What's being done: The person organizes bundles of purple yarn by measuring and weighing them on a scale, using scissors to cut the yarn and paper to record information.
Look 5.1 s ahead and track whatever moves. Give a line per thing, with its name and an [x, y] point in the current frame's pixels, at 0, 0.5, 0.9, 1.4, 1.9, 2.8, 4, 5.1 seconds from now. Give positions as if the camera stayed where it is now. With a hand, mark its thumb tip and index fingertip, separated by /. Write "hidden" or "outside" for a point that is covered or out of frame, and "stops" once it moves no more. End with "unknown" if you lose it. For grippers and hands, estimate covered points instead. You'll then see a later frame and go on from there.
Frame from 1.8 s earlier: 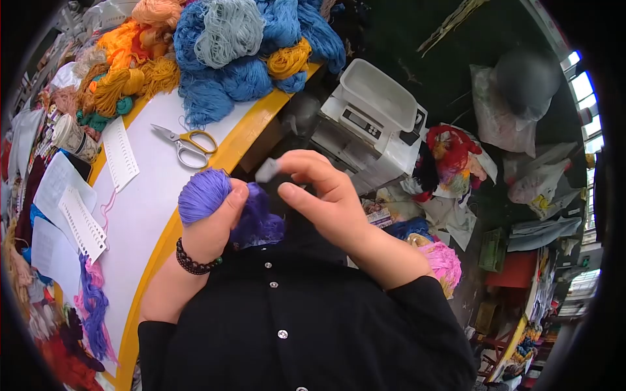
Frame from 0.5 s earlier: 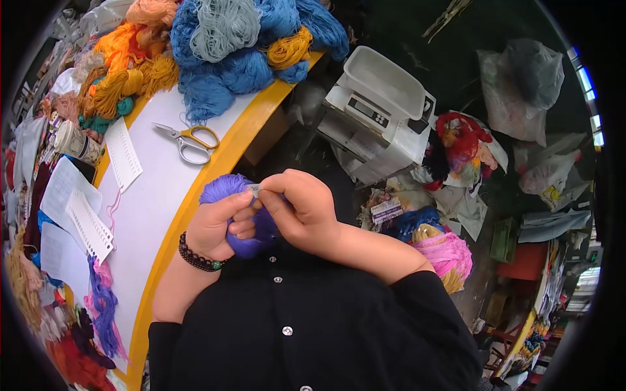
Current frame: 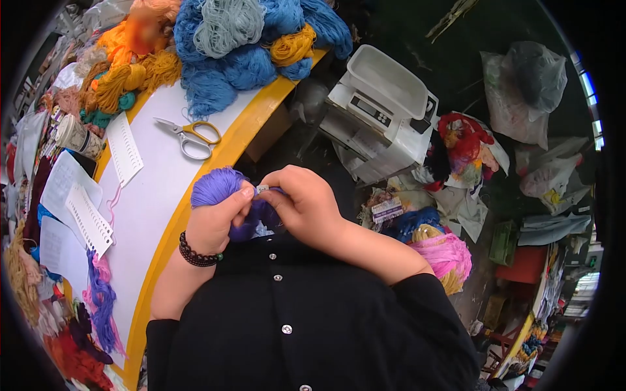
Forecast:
large purple yarn hank: [217, 189] [219, 197] [215, 196] [212, 207] [222, 184] [217, 182] [146, 242] hidden
small purple yarn bundle: hidden [280, 195] [323, 187] [349, 216] [331, 213] stops
small purple yarn bundle: hidden hidden hidden hidden hidden [251, 172] [439, 167] hidden
small white sticker label: [261, 190] [265, 195] [263, 194] [364, 218] hidden hidden hidden [357, 214]
left hand: [251, 193]/[251, 199] [258, 196]/[258, 198] [234, 193]/[242, 194] [203, 184]/[220, 175] [243, 184]/[253, 157] [239, 180]/[245, 175] [75, 235]/[76, 234] unknown
right hand: [265, 191]/[271, 187] [270, 199]/[273, 194] [395, 162]/[395, 157] [432, 203]/[440, 196] [246, 194]/[241, 191] [248, 182]/[248, 181] [536, 155]/[536, 156] unknown

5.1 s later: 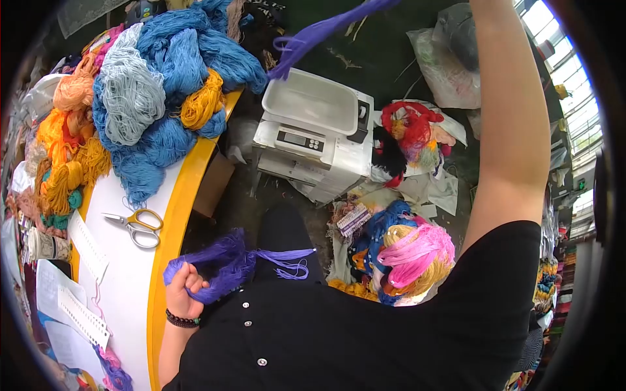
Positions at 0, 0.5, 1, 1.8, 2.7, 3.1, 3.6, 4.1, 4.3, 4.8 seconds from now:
large purple yarn hank: hidden [209, 270] [211, 269] [218, 264] [174, 259] [165, 279] [157, 300] [168, 297] stops
small purple yarn bundle: hidden [309, 91] [302, 109] [302, 109] [262, 163] [193, 254] [196, 255] [207, 295] [206, 284] [206, 292]
small white sticker label: hidden hidden hidden hidden [198, 190] [170, 230] [171, 234] [156, 267] [171, 264] [189, 276]

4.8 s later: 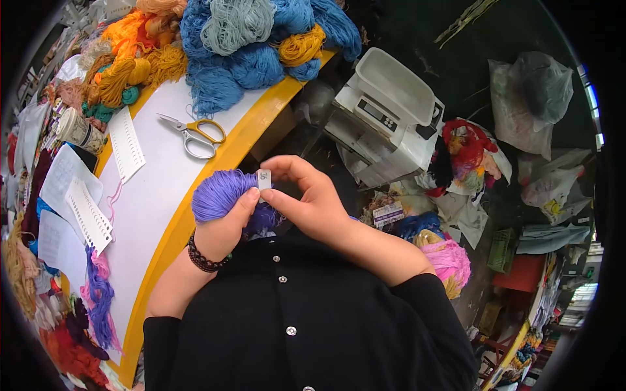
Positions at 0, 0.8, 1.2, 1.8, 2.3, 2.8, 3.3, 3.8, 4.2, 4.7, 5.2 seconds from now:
large purple yarn hank: [221, 195] [219, 196] [211, 201] [217, 197] [225, 203] [213, 205] [250, 202] [243, 200] [232, 194] [237, 193] [200, 196]
small purple yarn bundle: [268, 207] hidden hidden hidden [280, 202] [364, 213] [344, 214] stops
small purple yarn bundle: hidden hidden hidden hidden hidden hidden hidden [260, 172] [258, 179] [263, 178] [424, 179]
small white sticker label: [264, 180] [259, 186] [253, 182] [253, 195] [266, 202] [343, 213] hidden hidden hidden hidden hidden
left hand: [253, 192]/[254, 200] [252, 193]/[257, 196] [241, 196]/[240, 192] [248, 196]/[245, 208] [258, 202]/[257, 201] [207, 197]/[219, 189] [241, 177]/[274, 167] [236, 176]/[255, 170] [257, 191]/[258, 183] [263, 188]/[268, 184] [112, 163]/[110, 165]
right hand: [267, 195]/[264, 172] [268, 192]/[267, 188] [262, 181]/[258, 181] [263, 196]/[263, 191] [272, 204]/[277, 197] [441, 199]/[441, 200] [278, 204]/[271, 195] [276, 189]/[270, 190] [272, 195]/[269, 196] [282, 188]/[275, 193] [499, 172]/[494, 182]

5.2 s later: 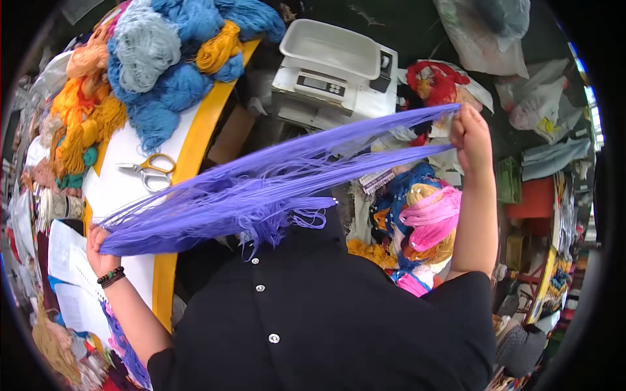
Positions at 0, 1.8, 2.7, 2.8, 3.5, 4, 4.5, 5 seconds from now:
large purple yarn hank: [171, 225] hidden [228, 203] [227, 203] [218, 194] [202, 189] [174, 207] [171, 247]
small purple yarn bundle: [377, 137] hidden [331, 59] [331, 59] [331, 59] [328, 56] [238, 130] [263, 160]
small white sticker label: hidden hidden hidden hidden [338, 109] [276, 123] [183, 154] [223, 77]

